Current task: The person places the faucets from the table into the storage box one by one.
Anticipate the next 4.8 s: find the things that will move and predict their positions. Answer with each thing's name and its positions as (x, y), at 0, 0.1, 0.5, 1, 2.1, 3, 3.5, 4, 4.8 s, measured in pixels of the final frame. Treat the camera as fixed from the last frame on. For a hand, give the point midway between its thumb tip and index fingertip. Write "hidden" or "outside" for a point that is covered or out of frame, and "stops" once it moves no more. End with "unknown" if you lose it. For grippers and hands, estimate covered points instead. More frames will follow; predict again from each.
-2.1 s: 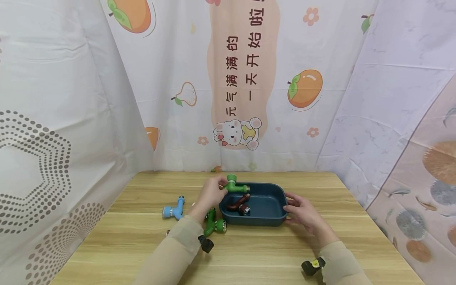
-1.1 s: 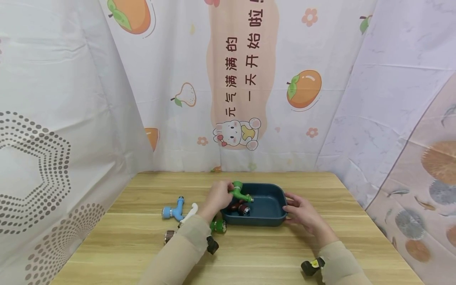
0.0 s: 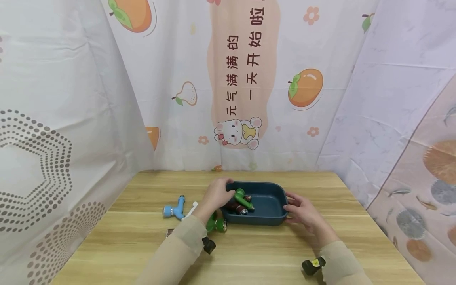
left hand: (233, 188) (232, 187) (225, 190) (215, 193) (193, 207) (177, 227) (174, 234) (173, 237) (174, 238)

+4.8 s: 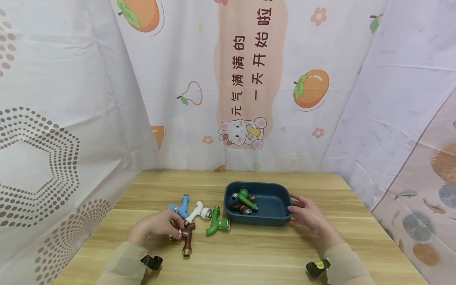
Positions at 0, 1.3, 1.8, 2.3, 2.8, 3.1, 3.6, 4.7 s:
brown faucet: (186, 234) (187, 228) (187, 213) (187, 205) (189, 204) (190, 204) (194, 201) (213, 192)
left hand: (178, 237) (179, 231) (178, 218) (178, 209) (181, 208) (183, 208) (186, 205) (208, 196)

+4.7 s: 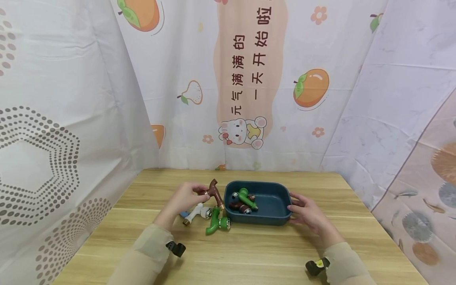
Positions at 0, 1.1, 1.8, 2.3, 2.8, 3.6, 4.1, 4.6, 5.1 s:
brown faucet: (213, 192) (234, 183) (244, 182) (251, 186) (254, 188) (266, 199) stops
left hand: (207, 195) (228, 186) (239, 185) (246, 188) (250, 190) (254, 190) (254, 190) (253, 188) (249, 184)

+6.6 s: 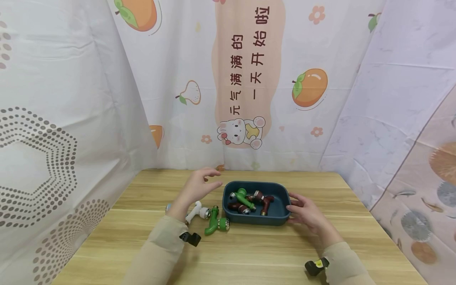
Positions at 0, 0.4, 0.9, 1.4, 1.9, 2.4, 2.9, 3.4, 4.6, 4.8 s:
light blue faucet: (169, 208) (169, 208) (169, 208) (169, 208) (169, 208) (169, 208) (169, 208) (169, 208) (181, 206) (181, 207)
left hand: (220, 180) (212, 180) (198, 182) (187, 184) (180, 188) (176, 194) (174, 200) (173, 207) (173, 211) (174, 211)

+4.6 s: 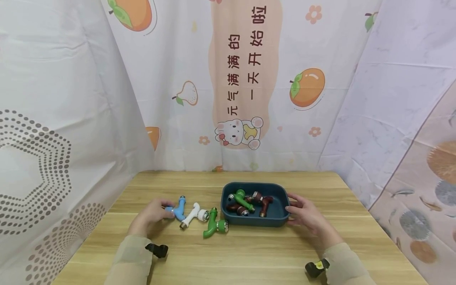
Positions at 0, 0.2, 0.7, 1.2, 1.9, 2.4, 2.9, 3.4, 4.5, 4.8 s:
light blue faucet: (178, 211) (178, 211) (179, 209) (179, 205) (181, 196) (183, 195) (186, 196) (193, 196) (209, 198) (212, 196)
left hand: (171, 213) (171, 213) (172, 211) (171, 207) (174, 199) (176, 196) (180, 197) (187, 199) (204, 200) (207, 198)

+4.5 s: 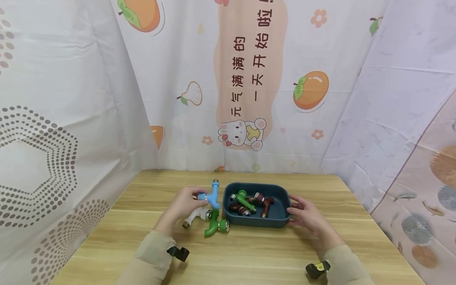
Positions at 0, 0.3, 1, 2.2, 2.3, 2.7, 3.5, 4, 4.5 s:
light blue faucet: (212, 197) (215, 195) (226, 192) (240, 193) (241, 193) (246, 194) (250, 200) (254, 202) (254, 202)
left hand: (206, 199) (210, 197) (220, 193) (236, 195) (237, 195) (242, 196) (245, 197) (244, 195) (242, 191)

